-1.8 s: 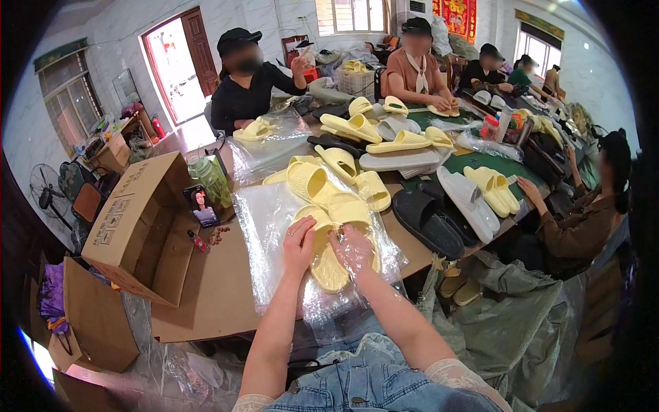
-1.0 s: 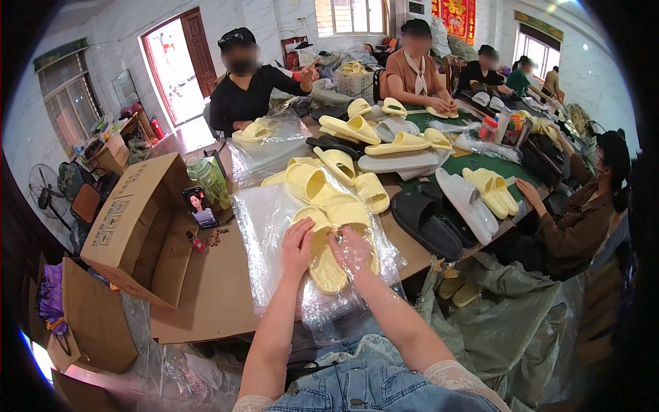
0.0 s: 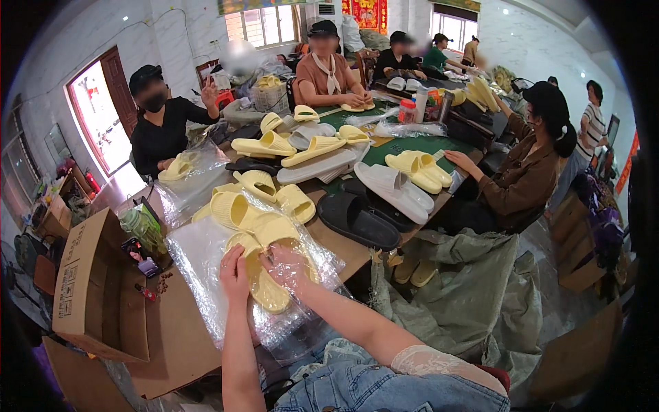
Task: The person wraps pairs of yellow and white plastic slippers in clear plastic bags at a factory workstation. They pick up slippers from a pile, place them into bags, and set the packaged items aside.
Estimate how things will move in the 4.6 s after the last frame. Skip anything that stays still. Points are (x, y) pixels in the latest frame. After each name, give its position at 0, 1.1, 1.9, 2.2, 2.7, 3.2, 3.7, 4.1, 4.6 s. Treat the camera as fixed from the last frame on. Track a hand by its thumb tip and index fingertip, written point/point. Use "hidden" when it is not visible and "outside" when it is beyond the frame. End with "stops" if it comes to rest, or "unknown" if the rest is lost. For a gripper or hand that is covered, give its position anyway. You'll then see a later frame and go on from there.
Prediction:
pair of yellow slippers in a clear plastic bag: (270, 260) (269, 261) (266, 264) (269, 263) (280, 270) (382, 295) (428, 292) (395, 298) (395, 298)
left hand: (240, 258)/(241, 249) (243, 258)/(243, 249) (226, 259)/(225, 252) (231, 258)/(231, 253) (222, 260)/(226, 254) (240, 262)/(239, 257) stops
right hand: (262, 256)/(273, 253) (264, 262)/(274, 250) (266, 260)/(288, 250) (264, 259)/(280, 254) (285, 267)/(293, 265) (398, 285)/(395, 284) (443, 273)/(449, 273) (408, 207)/(410, 197) (399, 179)/(399, 178)

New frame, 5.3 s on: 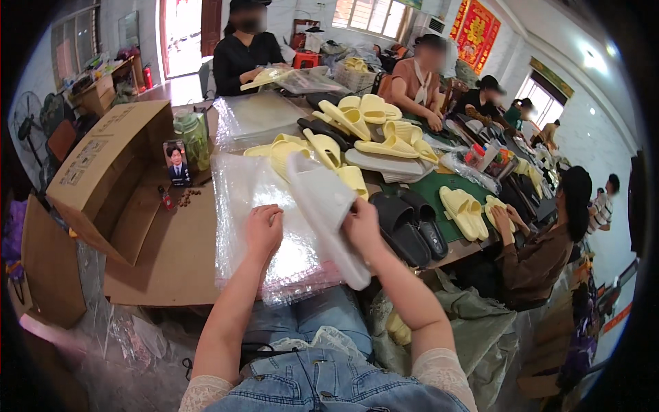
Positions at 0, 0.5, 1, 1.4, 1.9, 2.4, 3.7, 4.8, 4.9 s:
pair of white slippers: (327, 214) (308, 226) (313, 228) (313, 228) (313, 229) (312, 232) (313, 229) (385, 251) (394, 259)
left hand: (279, 215)/(279, 211) (275, 216)/(277, 208) (284, 220)/(281, 210) (283, 220)/(281, 210) (260, 211)/(259, 197) (365, 340)/(406, 369) (181, 316)/(185, 316) (289, 266)/(290, 245) (288, 264)/(288, 245)
right hand: (342, 208)/(343, 202) (309, 220)/(318, 220) (315, 222)/(325, 222) (311, 223)/(325, 225) (311, 223)/(323, 224) (309, 225)/(319, 226) (313, 221)/(325, 223) (392, 252)/(391, 244) (401, 260)/(400, 251)

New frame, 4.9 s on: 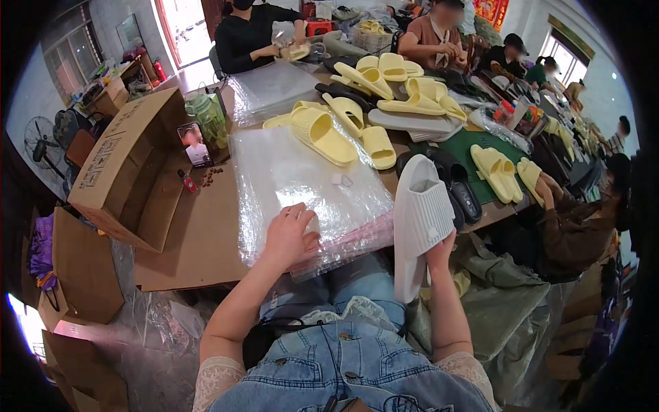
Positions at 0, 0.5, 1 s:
pair of white slippers: (422, 221) (418, 242) (425, 249)
left hand: (313, 234)/(312, 213) (329, 249)/(328, 218) (318, 239)/(316, 218)
right hand: (430, 222)/(429, 213) (421, 240)/(428, 226) (433, 244)/(429, 229)

